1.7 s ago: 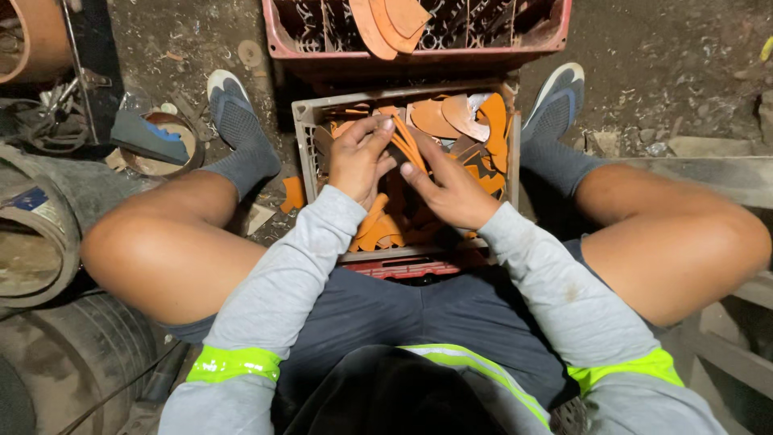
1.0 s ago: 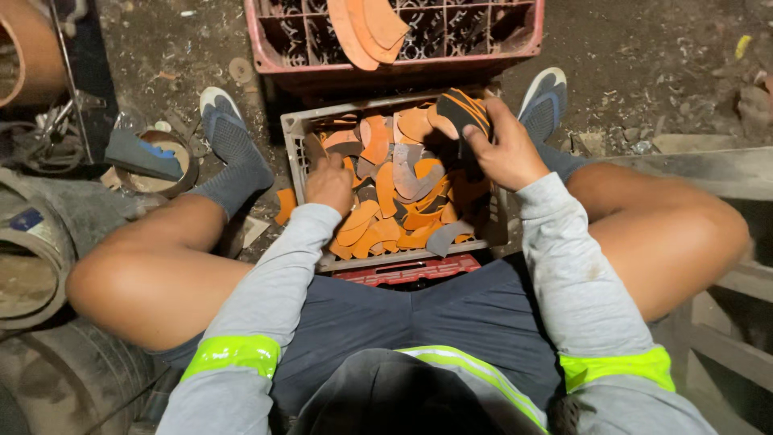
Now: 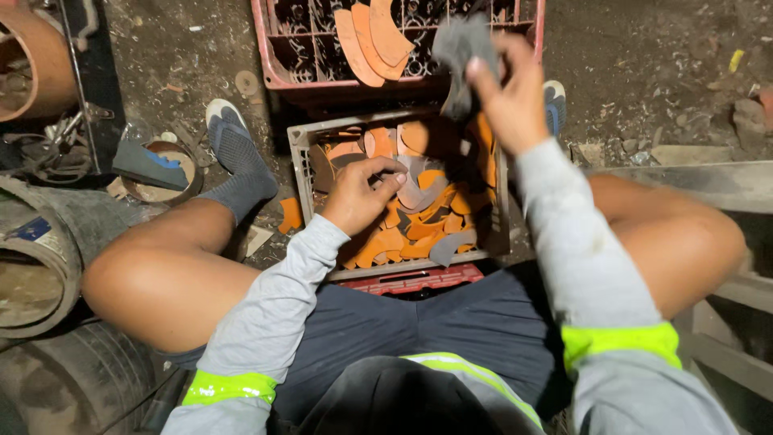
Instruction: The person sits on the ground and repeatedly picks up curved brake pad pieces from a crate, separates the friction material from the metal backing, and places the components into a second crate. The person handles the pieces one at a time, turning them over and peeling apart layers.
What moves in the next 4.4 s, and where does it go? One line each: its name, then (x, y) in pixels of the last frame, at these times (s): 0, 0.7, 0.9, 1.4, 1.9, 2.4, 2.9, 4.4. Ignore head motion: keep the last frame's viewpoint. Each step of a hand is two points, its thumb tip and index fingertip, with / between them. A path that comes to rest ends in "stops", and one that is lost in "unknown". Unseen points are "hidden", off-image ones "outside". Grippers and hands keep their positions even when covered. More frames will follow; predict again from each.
stack of dark gray curved pads: (463, 54) (464, 20) (463, 34) stops
shiny gray curved pad: hidden hidden hidden hidden hidden (381, 164) (351, 156) (382, 167)
left hand: (401, 182)/(401, 174) (328, 151)/(325, 147) (344, 171)/(340, 144) (340, 182)/(340, 164) (360, 188)/(347, 174) (368, 179)/(356, 167) (336, 155)/(344, 142) (368, 152)/(373, 137)
right hand: (468, 72)/(475, 54) (473, 30)/outside (489, 73)/(511, 37) (455, 185)/(456, 161) (395, 178)/(392, 168) (396, 178)/(398, 167) (409, 180)/(403, 164) (389, 199)/(399, 185)

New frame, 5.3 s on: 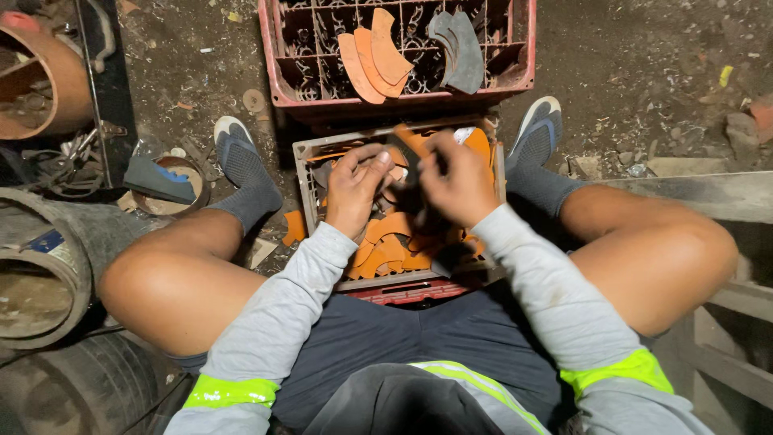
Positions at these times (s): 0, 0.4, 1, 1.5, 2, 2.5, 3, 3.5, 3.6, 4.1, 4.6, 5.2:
shiny gray curved pad: (408, 147) (480, 50) (469, 58) stops
brown curved pad: hidden hidden hidden hidden (423, 187) (384, 175) (423, 168) (400, 173) (386, 176) (392, 179) (416, 162) (393, 187)
left hand: (382, 161)/(380, 153) (401, 180)/(403, 173) (373, 181)/(373, 173) (326, 188)/(325, 178) (355, 201)/(340, 201) (364, 195)/(359, 194) (345, 194)/(351, 184) (372, 166)/(379, 151) (374, 167)/(381, 152) (378, 167)/(385, 146) (362, 156)/(367, 152) (365, 163)/(379, 147)
right hand: (429, 159)/(431, 147) (496, 51)/(498, 44) (502, 112)/(500, 104) (463, 197)/(469, 177) (430, 214)/(431, 192) (400, 189)/(403, 179) (430, 175)/(427, 169) (406, 185)/(401, 156) (396, 201)/(395, 162) (395, 212)/(400, 168) (430, 161)/(431, 164) (398, 213)/(402, 187)

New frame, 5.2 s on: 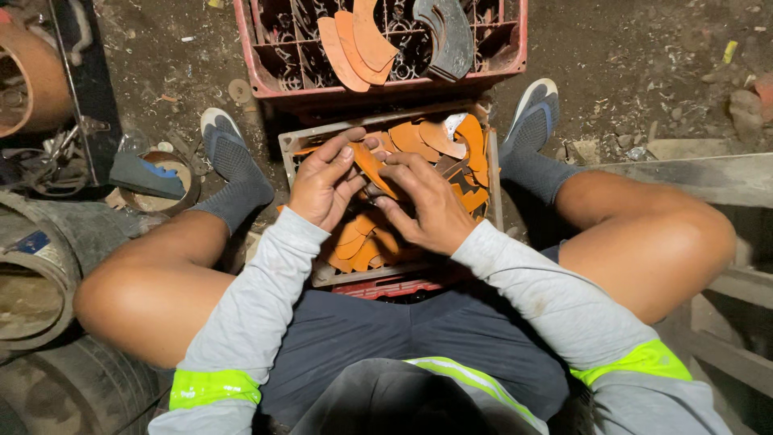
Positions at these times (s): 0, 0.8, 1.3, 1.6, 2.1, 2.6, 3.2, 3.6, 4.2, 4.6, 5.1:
brown curved pad: (379, 175) (430, 180) (428, 167) (413, 147) (380, 169) (381, 182) (369, 182) (368, 181) (357, 93) (267, 43) (280, 56)
orange-edged curved pad: hidden hidden (321, 144) (361, 179) (376, 168) (379, 182) (367, 182) (366, 181) (355, 93) hidden hidden
left hand: (349, 150)/(364, 133) (334, 196)/(336, 185) (329, 135)/(319, 146) (351, 141)/(369, 145) (357, 146)/(369, 134) (365, 145)/(375, 132) (347, 140)/(363, 133) (350, 141)/(364, 136) (215, 97)/(225, 77) (191, 101)/(201, 88) (302, 146)/(302, 144)
right hand: (385, 202)/(387, 175) (454, 200)/(445, 167) (440, 176)/(446, 156) (432, 146)/(438, 148) (387, 189)/(401, 182) (377, 215)/(396, 191) (385, 216)/(390, 193) (380, 214)/(391, 193) (368, 136)/(373, 99) (304, 91)/(286, 52) (360, 162)/(360, 127)

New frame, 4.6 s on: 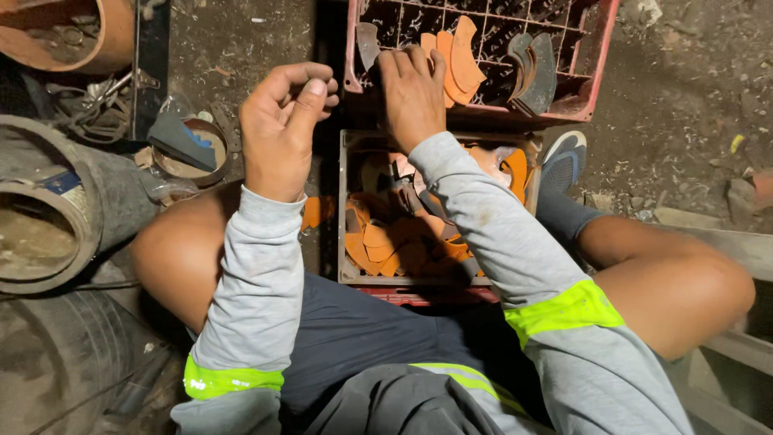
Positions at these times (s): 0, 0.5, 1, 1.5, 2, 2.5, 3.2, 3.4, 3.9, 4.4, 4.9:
brown curved pad: (368, 46) (376, 60) stops
cream curved pad: (376, 180) (376, 180) (376, 180) (376, 180) (376, 180) (391, 191) (415, 208) (426, 194) (440, 191) (460, 188) (455, 176)
white curved pad: hidden hidden hidden hidden hidden hidden (443, 189) (475, 166) (455, 184) (459, 190) (502, 169)
left hand: (319, 84)/(326, 75) (375, 147)/(373, 145) (353, 201)/(354, 199) (395, 237)/(404, 224) (364, 179)/(365, 169) (361, 165)/(357, 163) (420, 195)/(424, 189) (418, 198)/(426, 181) (431, 183)/(437, 176) (433, 163)/(450, 161) (426, 160)/(428, 159)
right hand: (385, 96)/(384, 58) (432, 174)/(441, 142) (478, 217)/(482, 197) (469, 231)/(475, 218) (469, 229)/(475, 215) (473, 231)/(477, 214) (461, 217)/(463, 182) (486, 184)/(486, 175) (471, 199)/(468, 182) (456, 225)/(467, 191) (503, 177)/(494, 173)

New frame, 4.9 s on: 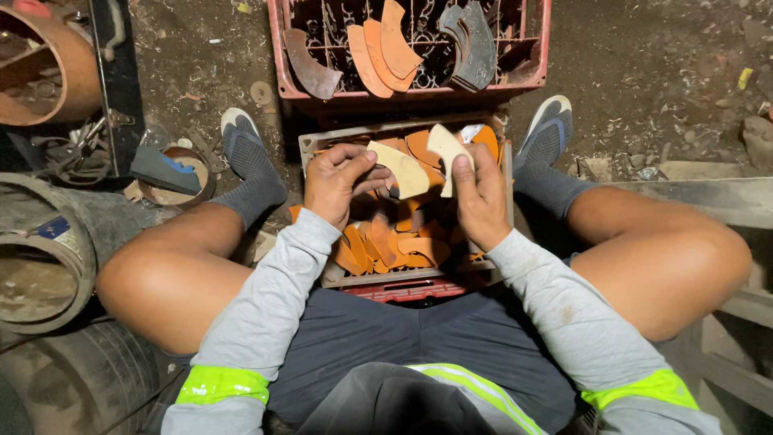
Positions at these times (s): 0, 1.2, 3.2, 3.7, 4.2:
white curved pad: (449, 153) (397, 173) hidden hidden hidden
left hand: (372, 157)/(377, 156) (376, 152)/(384, 133) (323, 140)/(334, 120) (322, 139)/(333, 120) (357, 157)/(354, 156)
right hand: (450, 162)/(444, 159) (410, 213)/(405, 176) unknown

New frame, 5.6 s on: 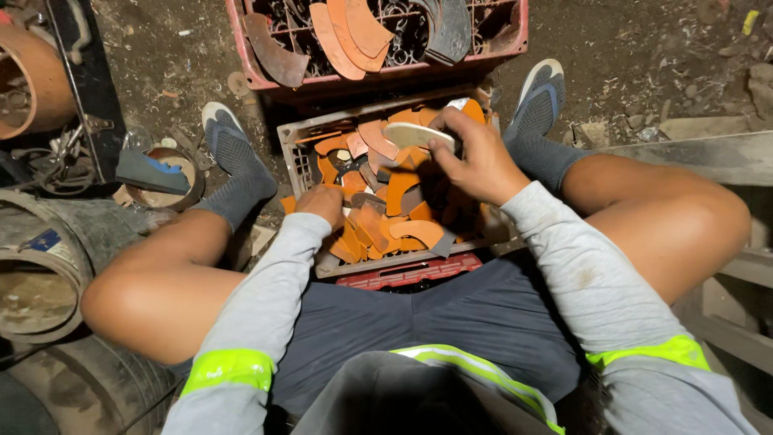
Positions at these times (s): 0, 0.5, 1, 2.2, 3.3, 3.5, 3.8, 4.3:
off-white curved pad: (418, 135) (423, 140) (449, 130) (376, 161) (391, 154) (394, 145) (370, 159) (363, 160)
wide white curved pad: hidden (346, 210) (375, 156) (370, 161) (385, 152) (389, 148) (365, 161) (359, 160)
left hand: (341, 213)/(339, 202) (340, 206)/(341, 198) (350, 157)/(350, 136) (345, 142)/(360, 119) (347, 141)/(359, 137) (334, 141)/(359, 130) (347, 143)/(358, 117) (337, 133)/(348, 115)
right hand: (433, 143)/(436, 136) (429, 145)/(427, 137) (434, 140)/(434, 115) (383, 202)/(388, 167) (418, 145)/(422, 141) (415, 153)/(413, 144) (391, 195)/(380, 170) (387, 201)/(383, 154)

